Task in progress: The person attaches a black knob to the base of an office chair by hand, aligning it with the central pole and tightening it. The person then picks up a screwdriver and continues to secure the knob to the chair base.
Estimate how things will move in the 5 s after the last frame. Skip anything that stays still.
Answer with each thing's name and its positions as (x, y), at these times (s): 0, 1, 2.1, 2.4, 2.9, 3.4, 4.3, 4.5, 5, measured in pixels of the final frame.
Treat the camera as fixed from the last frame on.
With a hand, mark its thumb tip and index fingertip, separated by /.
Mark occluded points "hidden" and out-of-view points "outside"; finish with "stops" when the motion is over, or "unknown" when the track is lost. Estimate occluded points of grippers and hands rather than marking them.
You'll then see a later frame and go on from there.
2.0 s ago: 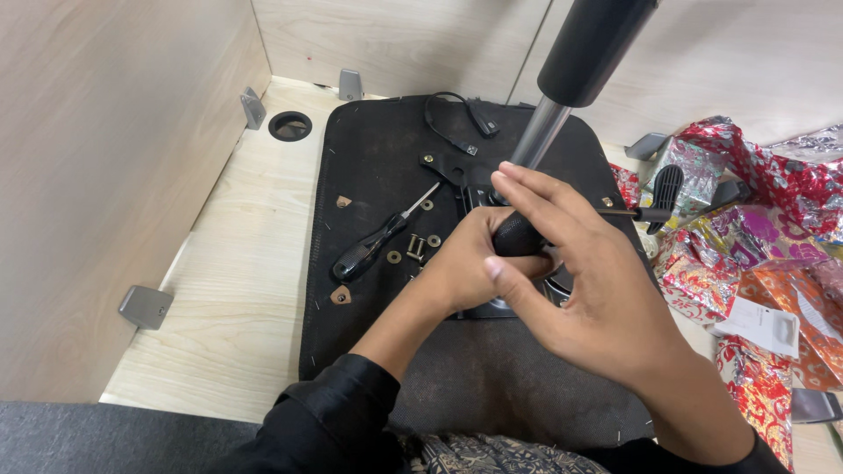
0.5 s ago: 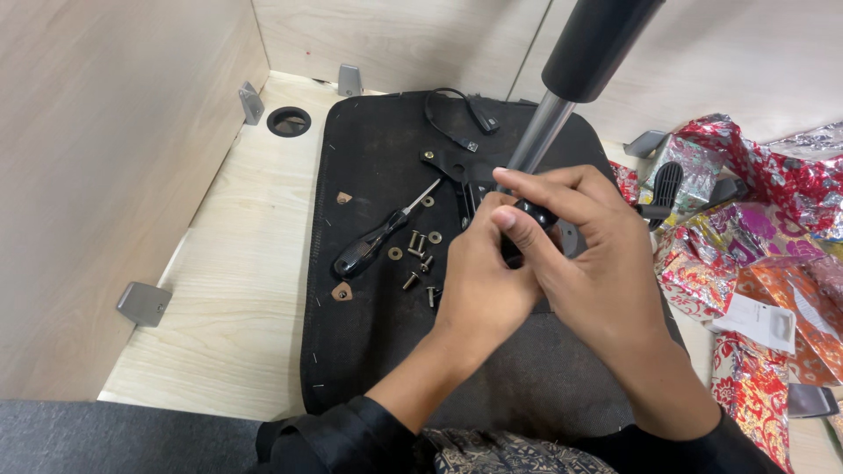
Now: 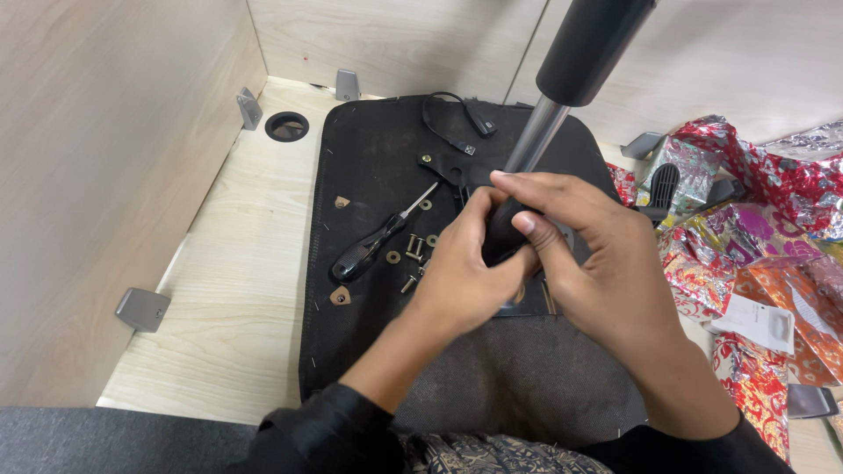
large black-handled screwdriver: (504, 232) (516, 231) (524, 236) (504, 230) (507, 236) (523, 236) (505, 234) (493, 224) (512, 222)
left hand: (540, 249)/(514, 204) (545, 242)/(502, 207) (557, 269)/(528, 229) (541, 251)/(534, 244) (545, 248)/(505, 201) (557, 257)/(550, 247) (547, 257)/(511, 221) (534, 229)/(525, 222) (553, 239)/(505, 195)
right hand: (520, 222)/(502, 178) (501, 217)/(509, 174) (502, 237)/(504, 189) (499, 252)/(479, 194) (501, 232)/(491, 197) (514, 237)/(496, 186) (510, 216)/(500, 167) (512, 225)/(496, 161) (506, 228)/(510, 173)

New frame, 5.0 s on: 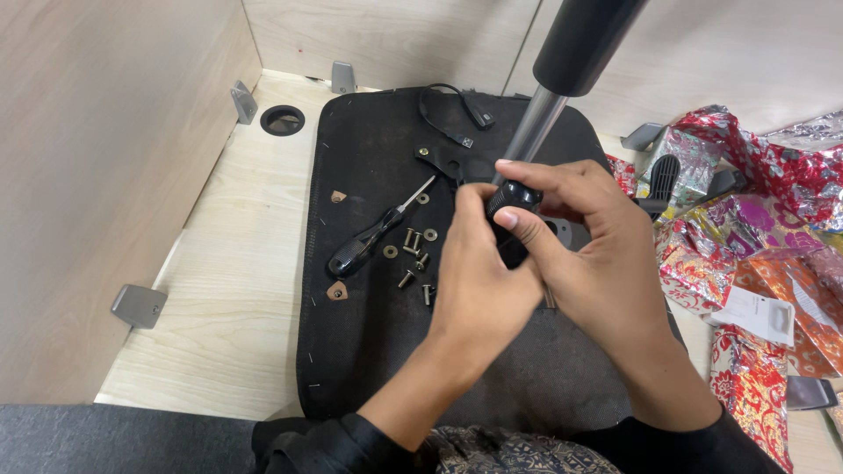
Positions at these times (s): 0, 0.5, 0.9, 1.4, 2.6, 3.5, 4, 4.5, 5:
large black-handled screwdriver: (510, 217) (522, 235) (521, 233) (517, 238) (504, 227) (514, 227) (492, 225) (501, 222) (501, 236)
left hand: (552, 235)/(503, 190) (550, 263)/(537, 257) (553, 258)/(532, 214) (538, 263)/(531, 237) (535, 258)/(532, 246) (544, 247)/(525, 224) (526, 238)/(505, 213) (541, 242)/(521, 222) (545, 252)/(534, 250)
right hand: (504, 224)/(508, 168) (526, 243)/(507, 185) (539, 246)/(521, 186) (472, 252)/(505, 208) (499, 248)/(494, 181) (481, 242)/(493, 175) (511, 228)/(492, 174) (499, 225)/(509, 180) (526, 241)/(481, 203)

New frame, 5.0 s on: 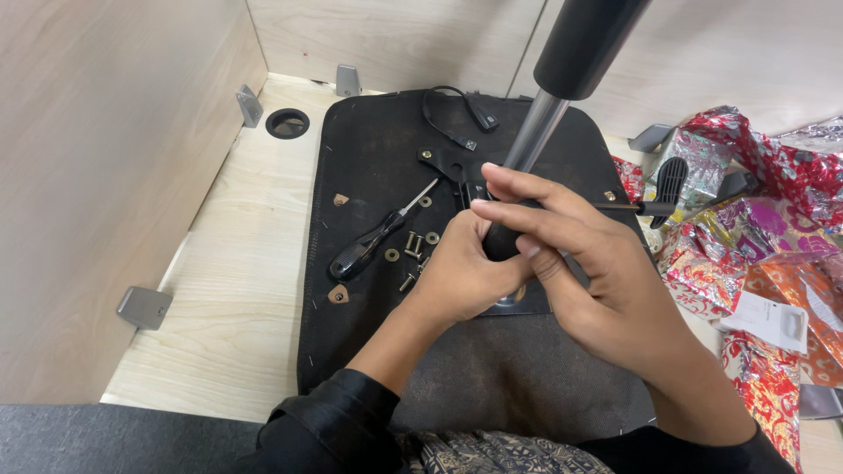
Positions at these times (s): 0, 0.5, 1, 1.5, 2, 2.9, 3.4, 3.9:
large black-handled screwdriver: (502, 238) (530, 232) (525, 244) (528, 225) (500, 223) (496, 206) (494, 203) (485, 198)
left hand: (547, 254)/(536, 252) (555, 256)/(522, 208) (552, 272)/(547, 254) (559, 263)/(521, 217) (536, 244)/(532, 240) (500, 241)/(493, 199) (504, 239)/(475, 210) (473, 237)/(481, 204)
right hand: (525, 243)/(480, 205) (497, 234)/(500, 195) (515, 267)/(493, 207) (520, 226)/(519, 177) (515, 239)/(498, 167) (491, 214)/(496, 167) (495, 211)/(490, 158) (464, 211)/(487, 167)

